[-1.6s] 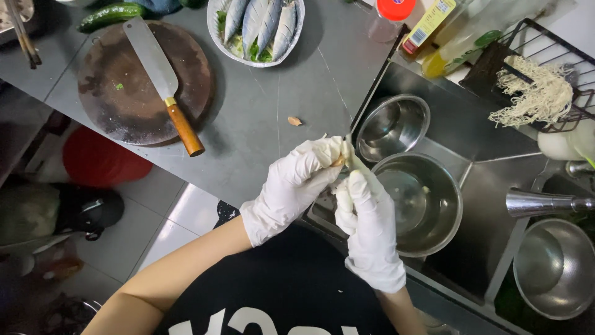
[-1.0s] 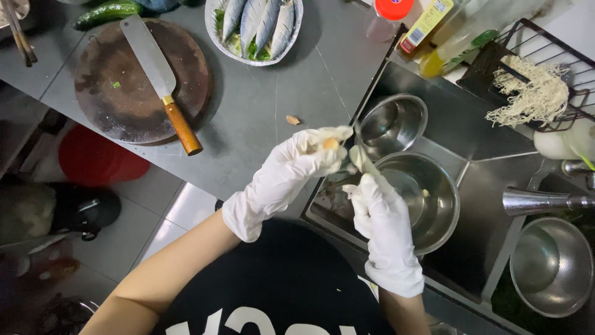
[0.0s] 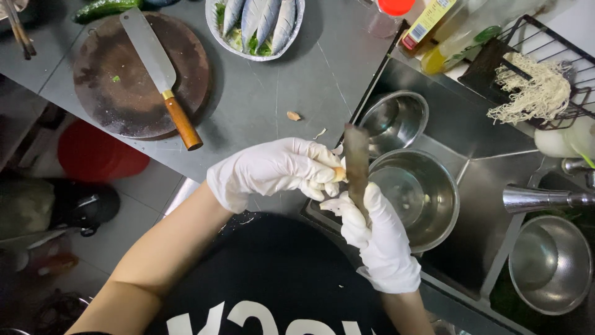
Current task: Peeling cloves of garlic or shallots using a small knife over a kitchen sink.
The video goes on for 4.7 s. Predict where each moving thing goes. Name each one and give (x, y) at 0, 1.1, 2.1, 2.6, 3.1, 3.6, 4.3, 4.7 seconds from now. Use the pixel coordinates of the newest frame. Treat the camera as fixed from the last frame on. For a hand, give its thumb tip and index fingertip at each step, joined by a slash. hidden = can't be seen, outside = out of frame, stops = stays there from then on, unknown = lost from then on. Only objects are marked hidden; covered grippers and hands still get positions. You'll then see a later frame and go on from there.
small dark-bladed knife: (357, 167) (388, 151) (332, 175) (379, 152) (372, 163) (389, 158) (368, 171) (352, 150)
garlic clove: (338, 173) (355, 165) (339, 161) (345, 163) (348, 170) (344, 162) (408, 226) (408, 226)
left hand: (316, 168)/(336, 170) (345, 176)/(367, 138) (319, 148)/(337, 157) (337, 170)/(351, 157) (336, 179)/(348, 168) (345, 173)/(362, 125) (295, 129)/(305, 112) (299, 126)/(304, 126)
right hand: (378, 187)/(331, 206) (404, 178)/(362, 193) (333, 198)/(350, 156) (385, 182)/(374, 158) (393, 185)/(354, 200) (399, 182)/(367, 178) (373, 179)/(357, 176) (357, 172)/(346, 160)

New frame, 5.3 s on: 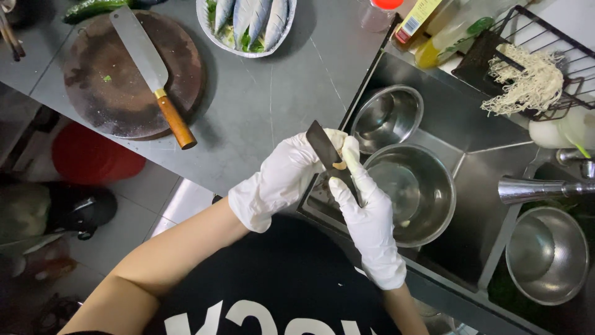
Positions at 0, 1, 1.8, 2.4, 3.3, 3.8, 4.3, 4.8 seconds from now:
small dark-bladed knife: (330, 156) (391, 140) (346, 154) (367, 155) (378, 154) (390, 150) (366, 186) (363, 163)
garlic clove: (339, 164) (343, 172) (344, 164) (345, 159) (339, 161) (335, 145) (373, 158) (374, 158)
left hand: (328, 145)/(341, 142) (332, 179)/(346, 168) (331, 166)/(336, 159) (330, 158)/(346, 153) (335, 166)/(359, 144) (329, 139)/(360, 142) (354, 164)/(385, 150) (345, 159)/(368, 148)
right hand: (332, 183)/(349, 148) (401, 174)/(379, 149) (346, 182)/(360, 150) (386, 171)/(334, 200) (393, 173)/(347, 194) (401, 177)/(357, 190) (378, 175)/(357, 186) (359, 193)/(380, 163)

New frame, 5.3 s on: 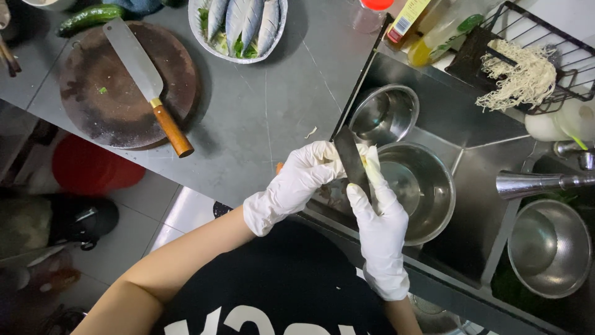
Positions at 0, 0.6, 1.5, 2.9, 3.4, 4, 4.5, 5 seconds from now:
small dark-bladed knife: (352, 163) (355, 164) (379, 175) hidden hidden hidden hidden (235, 136)
shallot: (279, 167) (279, 167) (279, 167) (279, 167) (279, 167) (279, 167) (279, 167) (249, 155)
left hand: (336, 167)/(344, 161) (343, 179)/(338, 174) (334, 182)/(349, 165) (10, 215)/outside outside outside (194, 151)/(198, 132) (218, 171)/(219, 154)
right hand: (351, 189)/(371, 158) (358, 183)/(360, 162) (370, 180)/(355, 188) unknown

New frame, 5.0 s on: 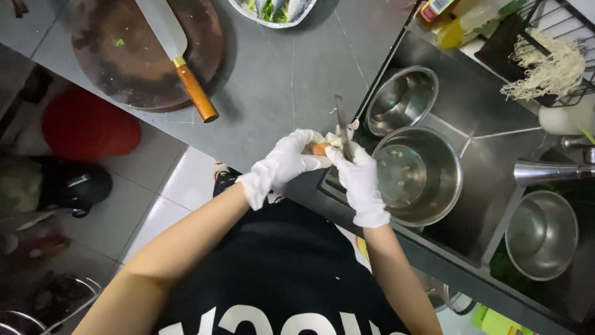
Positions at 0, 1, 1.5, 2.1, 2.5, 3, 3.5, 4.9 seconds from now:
small dark-bladed knife: (343, 130) (354, 159) (385, 152) (332, 139) (333, 170) (347, 170) (373, 171) (401, 187)
shallot: (319, 149) (326, 156) (330, 161) (299, 145) (331, 155) (348, 170) (346, 173) (355, 170)
smaller shallot piece: hidden hidden (351, 166) (320, 167) hidden hidden hidden hidden
left hand: (325, 160)/(323, 145) (354, 173)/(358, 169) (336, 152)/(345, 171) (305, 153)/(313, 136) (326, 172)/(336, 151) (348, 185)/(360, 168) (352, 173)/(370, 167) (364, 178)/(381, 159)
right hand: (331, 151)/(330, 142) (348, 173)/(354, 172) (360, 162)/(352, 160) (336, 159)/(333, 158) (338, 191)/(352, 147) (357, 196)/(358, 170) (394, 191)/(361, 192) (395, 201)/(392, 171)

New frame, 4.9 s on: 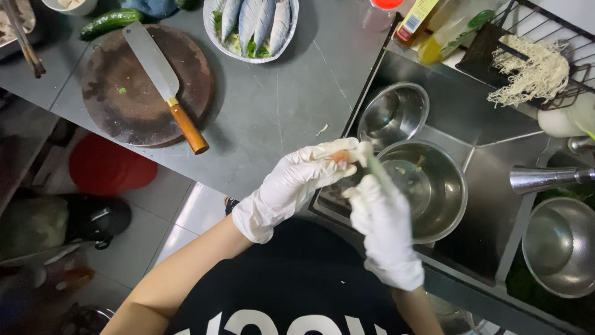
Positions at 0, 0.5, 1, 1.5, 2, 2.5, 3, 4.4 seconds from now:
small dark-bladed knife: (374, 167) (339, 164) (364, 163) (389, 162) (344, 159) (350, 169) (370, 166) (363, 159)
shallot: (340, 157) (346, 154) (347, 162) (346, 162) (350, 152) (353, 156) stops
left hand: (328, 163)/(349, 141) (322, 161)/(353, 139) (334, 164)/(357, 147) (334, 167)/(354, 147) (330, 165)/(345, 137) (335, 173)/(349, 141) (336, 172)/(353, 137) (345, 171)/(357, 141)
right hand: (367, 182)/(365, 152) (341, 194)/(358, 155) (364, 183)/(362, 158) (392, 178)/(384, 152) (347, 189)/(362, 151) (361, 193)/(364, 154) (370, 188)/(369, 153) (370, 188)/(367, 157)

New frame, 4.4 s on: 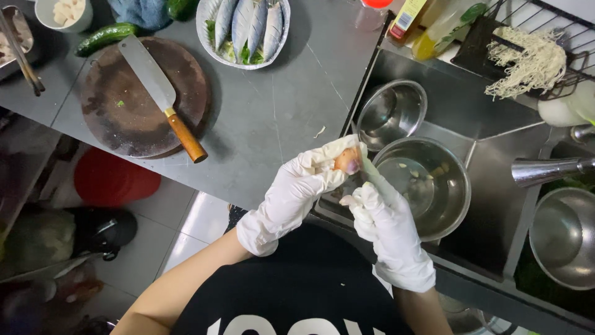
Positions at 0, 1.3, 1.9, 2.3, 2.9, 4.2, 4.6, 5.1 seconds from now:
small dark-bladed knife: (359, 160) (355, 169) (342, 176) (380, 158) (344, 163) (397, 139) (340, 175) (358, 173)
shallot: (348, 161) (343, 164) (348, 165) (346, 174) (341, 162) (349, 167) (348, 164) (344, 165)
left hand: (341, 173)/(351, 143) (335, 169)/(351, 150) (336, 180)/(349, 160) (337, 187)/(352, 165) (330, 173)/(349, 149) (338, 175)/(355, 145) (334, 175)/(340, 152) (340, 178)/(351, 151)
right hand: (367, 190)/(363, 159) (361, 190)/(355, 167) (357, 202)/(360, 163) (390, 192)/(373, 173) (352, 196)/(353, 167) (395, 175)/(389, 150) (352, 207)/(358, 170) (367, 198)/(361, 175)

